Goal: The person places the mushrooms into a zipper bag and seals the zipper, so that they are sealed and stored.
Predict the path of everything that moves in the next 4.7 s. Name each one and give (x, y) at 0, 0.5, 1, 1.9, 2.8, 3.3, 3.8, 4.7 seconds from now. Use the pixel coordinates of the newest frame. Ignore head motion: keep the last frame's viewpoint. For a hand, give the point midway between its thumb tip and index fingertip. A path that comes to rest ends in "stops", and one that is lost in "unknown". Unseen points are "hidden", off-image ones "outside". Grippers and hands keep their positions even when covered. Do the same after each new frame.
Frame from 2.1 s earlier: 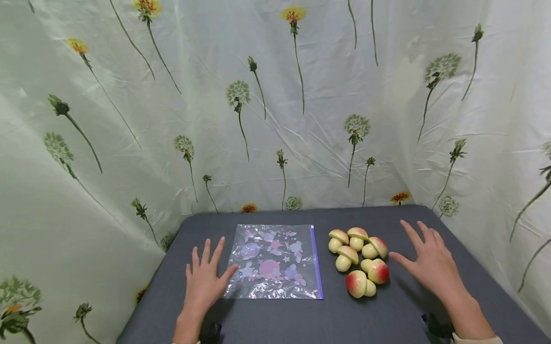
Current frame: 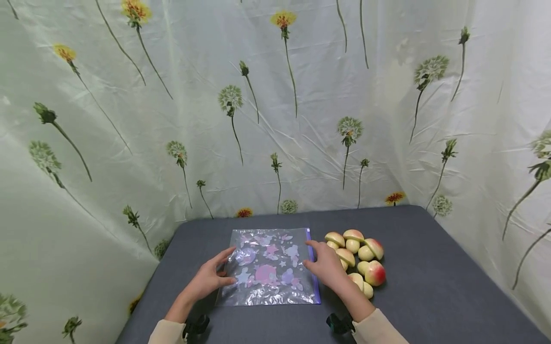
left hand: (233, 266) (232, 274) (232, 278) (232, 278) (231, 276) (231, 277) (233, 266) (285, 233)
right hand: (303, 253) (305, 260) (307, 264) (307, 257) (304, 250) (299, 243) (298, 240) (297, 232)

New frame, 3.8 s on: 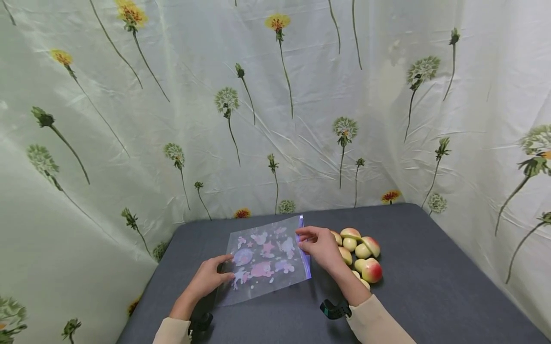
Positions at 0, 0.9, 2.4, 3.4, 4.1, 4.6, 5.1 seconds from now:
cream toy mushroom with red cap: (362, 281) (362, 281) (362, 281) (362, 281) (350, 282) stops
left hand: (231, 266) (283, 232) (294, 241) (292, 244) (289, 241) stops
right hand: (295, 239) (294, 231) (304, 233) (338, 257) (347, 280) (350, 287) (349, 288)

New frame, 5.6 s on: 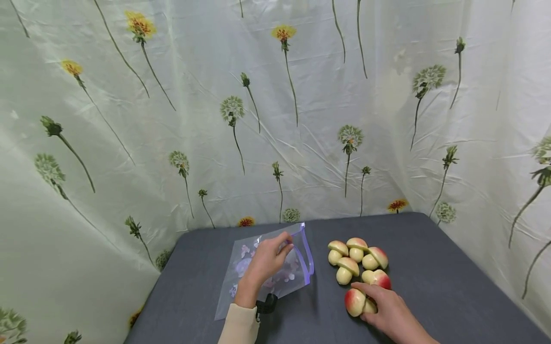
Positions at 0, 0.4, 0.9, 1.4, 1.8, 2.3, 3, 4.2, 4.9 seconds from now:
cream toy mushroom with red cap: (359, 303) (359, 302) (360, 298) (356, 288) (351, 276) (344, 264) (331, 253) (314, 249) (312, 253)
right hand: (356, 306) (356, 306) (357, 299) (353, 287) (348, 276) (343, 261) (326, 251) (312, 248) (310, 254)

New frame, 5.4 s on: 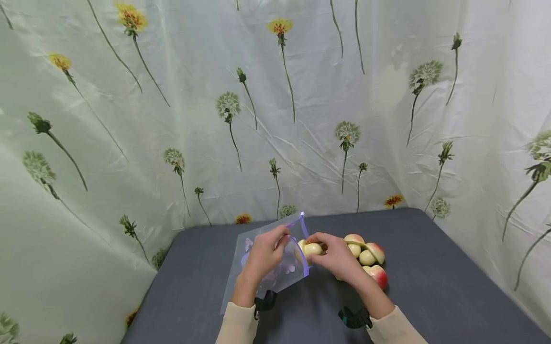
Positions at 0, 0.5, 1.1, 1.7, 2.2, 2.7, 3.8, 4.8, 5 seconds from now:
cream toy mushroom with red cap: (307, 251) (305, 253) (304, 250) (301, 250) (288, 256) (263, 274) stops
right hand: (304, 252) (302, 254) (301, 251) (296, 250) (298, 248) (308, 246) (338, 257) (360, 270) (360, 271)

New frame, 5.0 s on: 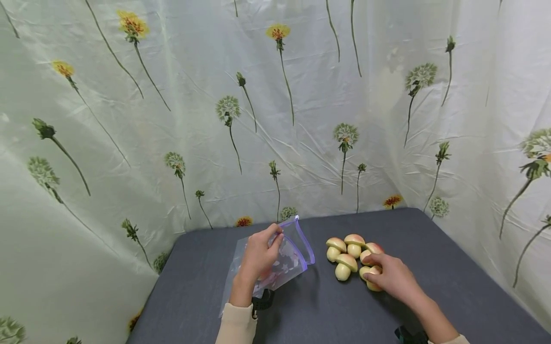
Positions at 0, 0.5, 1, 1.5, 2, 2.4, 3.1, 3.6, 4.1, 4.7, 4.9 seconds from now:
cream toy mushroom with red cap: (372, 276) (375, 277) (376, 276) (376, 274) (378, 275) (377, 276) (378, 272) (375, 265) (369, 260) (355, 255) (349, 254)
right hand: (361, 271) (366, 275) (367, 279) (367, 274) (368, 273) (369, 272) (369, 267) (367, 259) (363, 255) (349, 247) (343, 248)

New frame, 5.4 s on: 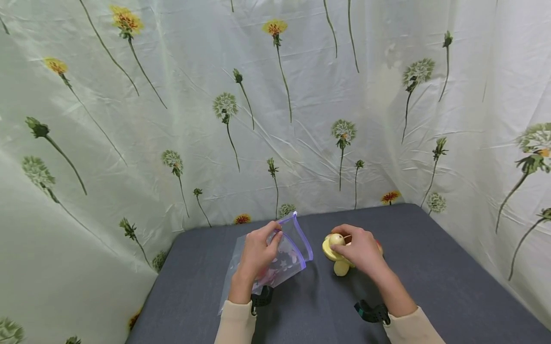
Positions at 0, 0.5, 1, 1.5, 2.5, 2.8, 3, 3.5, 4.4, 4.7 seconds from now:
cream toy mushroom with red cap: (335, 247) (324, 245) (314, 245) (307, 244) (298, 245) (296, 245) (294, 245) (291, 247) (261, 269) (262, 270)
right hand: (331, 241) (321, 241) (311, 241) (303, 239) (295, 238) (293, 239) (292, 239) (289, 241) (294, 236) (301, 234)

